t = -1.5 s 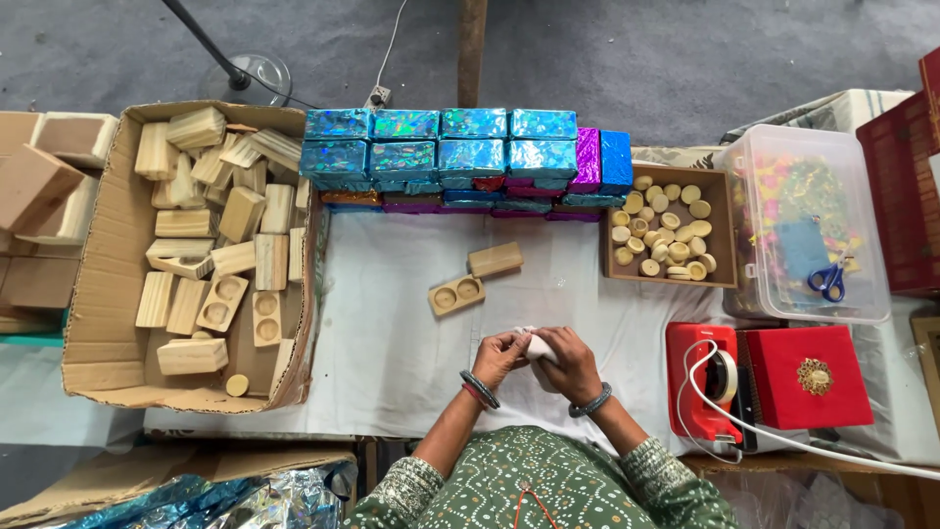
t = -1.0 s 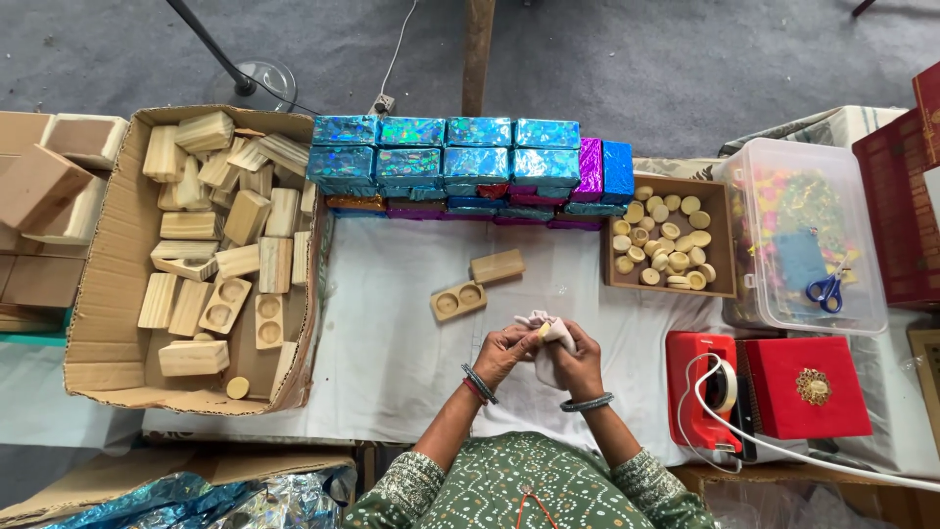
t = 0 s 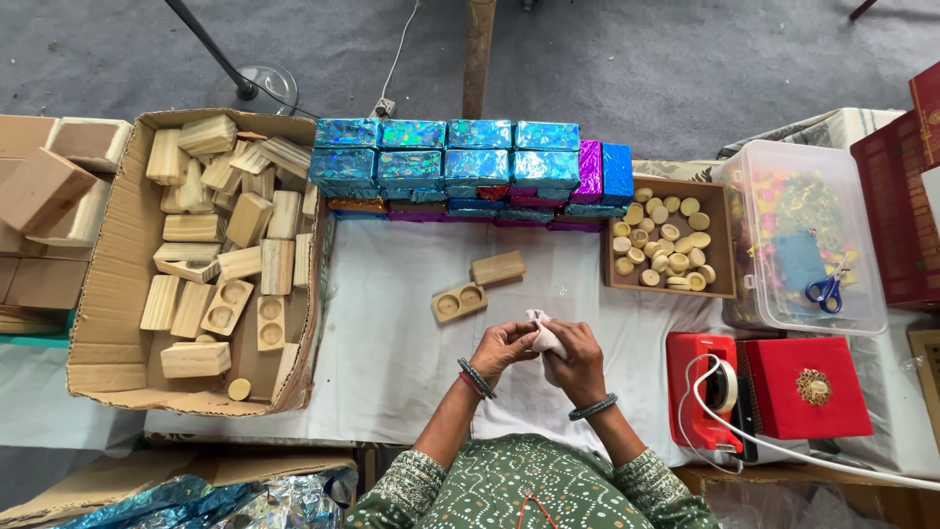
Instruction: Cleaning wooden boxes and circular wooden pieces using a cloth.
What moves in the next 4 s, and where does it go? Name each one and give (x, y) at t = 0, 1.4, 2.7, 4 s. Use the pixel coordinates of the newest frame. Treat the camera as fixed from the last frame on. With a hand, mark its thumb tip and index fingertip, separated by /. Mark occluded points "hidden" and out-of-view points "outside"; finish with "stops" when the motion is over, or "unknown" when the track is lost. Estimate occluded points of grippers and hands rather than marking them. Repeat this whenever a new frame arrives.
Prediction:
round wooden cup piece: hidden (525, 315) (544, 330) (529, 315)
left hand: (533, 334)/(540, 328) (516, 322)/(524, 314) (541, 333)/(546, 332) (524, 325)/(533, 316)

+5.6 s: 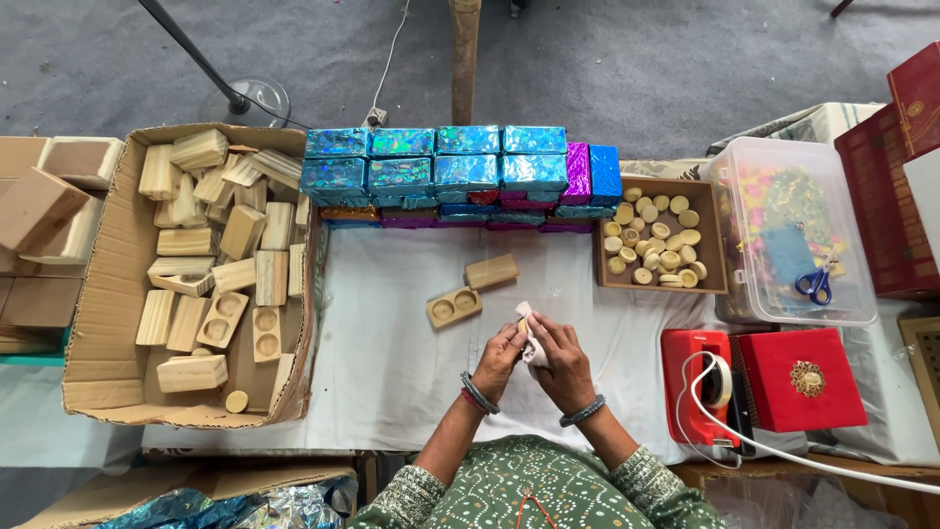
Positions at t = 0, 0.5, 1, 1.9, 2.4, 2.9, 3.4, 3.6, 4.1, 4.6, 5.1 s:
pale pink cloth: (533, 339) (549, 347) (537, 335) (541, 347) (545, 336) (550, 341) (551, 343) (556, 340) (553, 346) (556, 347) (542, 348)
left hand: (523, 332)/(537, 328) (502, 323)/(514, 314) (532, 335)/(548, 336) (502, 323)/(515, 323) (526, 345)/(528, 333) (526, 345)/(532, 334) (529, 341)/(537, 342) (530, 343)/(538, 334) (513, 332)/(527, 332) (529, 337)/(539, 342) (525, 335)/(525, 332)
right hand: (534, 360)/(529, 315) (547, 350)/(552, 330) (537, 351)/(541, 325) (546, 338)/(543, 325) (534, 344)/(536, 321) (544, 346)/(543, 320) (544, 347)/(543, 319) (544, 345)/(546, 320) (544, 344)/(543, 331) (544, 333)/(548, 332) (537, 352)/(536, 326)

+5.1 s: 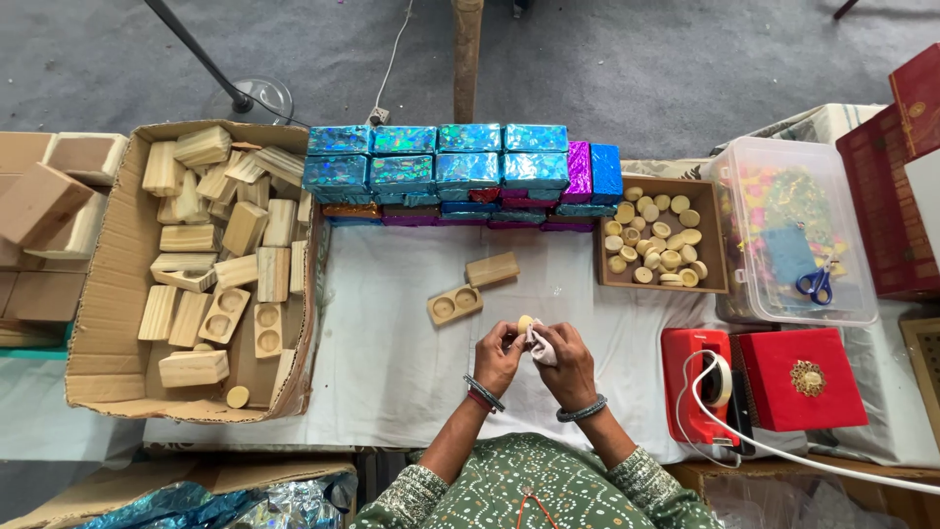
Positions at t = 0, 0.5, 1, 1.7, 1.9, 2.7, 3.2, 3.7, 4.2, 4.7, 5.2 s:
pale pink cloth: (542, 347) (551, 350) (548, 360) (538, 375) (541, 348) (542, 345) (575, 344) (585, 357) (587, 356) (585, 351) (594, 335)
round wooden cup piece: (526, 325) (520, 323) (525, 341) (512, 346) (500, 338) (511, 330) (459, 320) (447, 309) (445, 309) (442, 312) (448, 316)
left hand: (525, 334)/(524, 331) (509, 326)/(514, 327) (525, 344)/(525, 323) (525, 360)/(511, 339) (514, 349)/(500, 324) (520, 343)/(506, 318) (469, 328)/(450, 311) (457, 317)/(441, 299) (454, 315)/(438, 303) (445, 317)/(428, 305) (548, 312)/(543, 295)
right hand: (536, 351)/(536, 325) (548, 338)/(548, 328) (537, 348)/(543, 347) (528, 353)/(525, 358) (538, 341)/(545, 326) (535, 339)/(535, 328) (564, 338)/(571, 336) (578, 350)/(590, 350) (578, 346)/(590, 350) (576, 344)/(585, 344) (588, 329)/(599, 324)

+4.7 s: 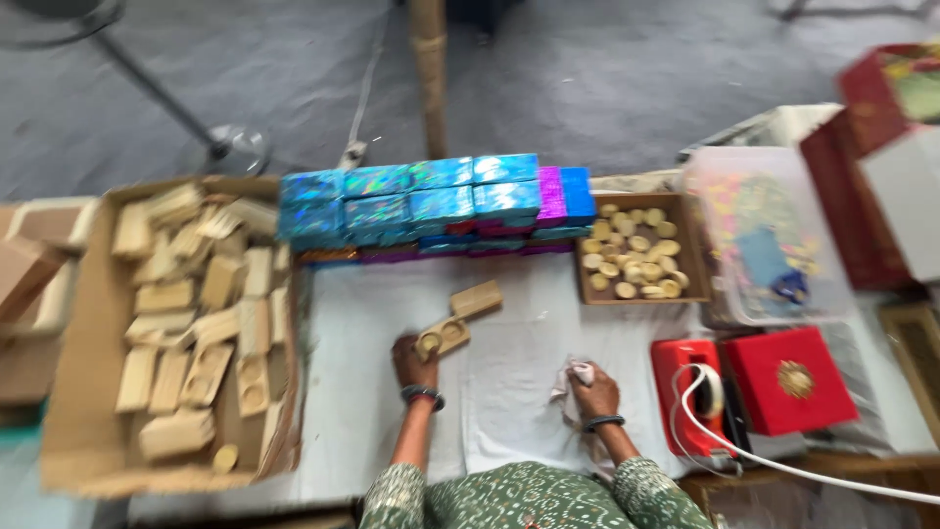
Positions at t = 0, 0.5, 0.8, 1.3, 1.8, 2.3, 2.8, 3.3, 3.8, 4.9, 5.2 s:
pale pink cloth: (576, 376) (583, 360) (592, 360) (595, 362) (598, 355) (599, 355) (580, 355) (526, 361) (536, 373) (546, 375) (525, 383)
round wooden cup piece: hidden hidden hidden hidden hidden hidden (531, 342) hidden hidden (504, 361) (507, 365)
left hand: (434, 347)/(416, 335) (534, 340)/(530, 323) (605, 304)/(622, 298) (627, 297)/(636, 293) (623, 284)/(636, 265) (629, 279)/(642, 270) (524, 346)/(525, 332) (515, 367)/(513, 350) (513, 365)/(521, 365) (496, 367)/(504, 348) (506, 375)/(510, 352)
right hand: (567, 370)/(576, 369) (578, 355)/(589, 349) (587, 356)/(598, 342) (591, 361)/(605, 345) (593, 354)/(606, 343) (595, 356)/(608, 344) (572, 373)/(577, 345) (528, 382)/(536, 341) (539, 385)/(536, 352) (545, 385)/(544, 358) (527, 393)/(516, 365)

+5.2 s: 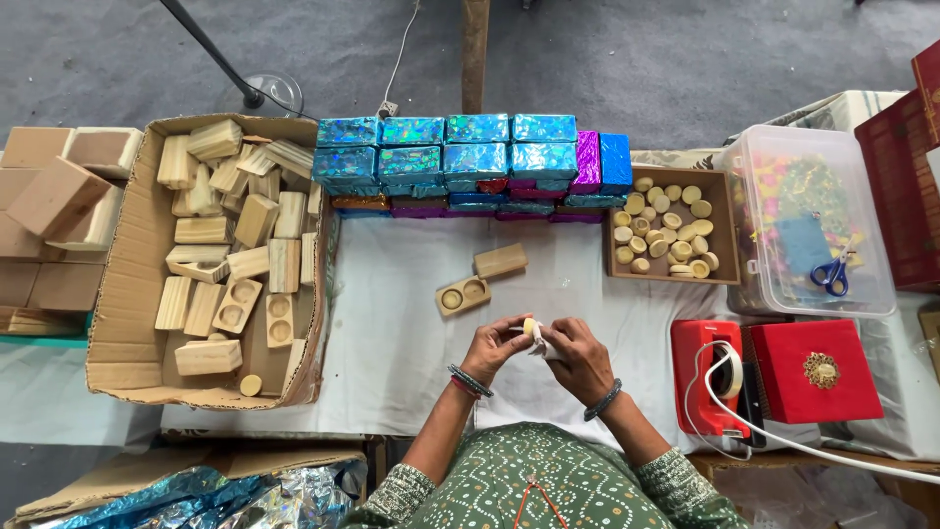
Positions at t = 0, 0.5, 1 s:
left hand: (527, 336)/(531, 315) (537, 329)/(542, 309) (538, 329)/(548, 328)

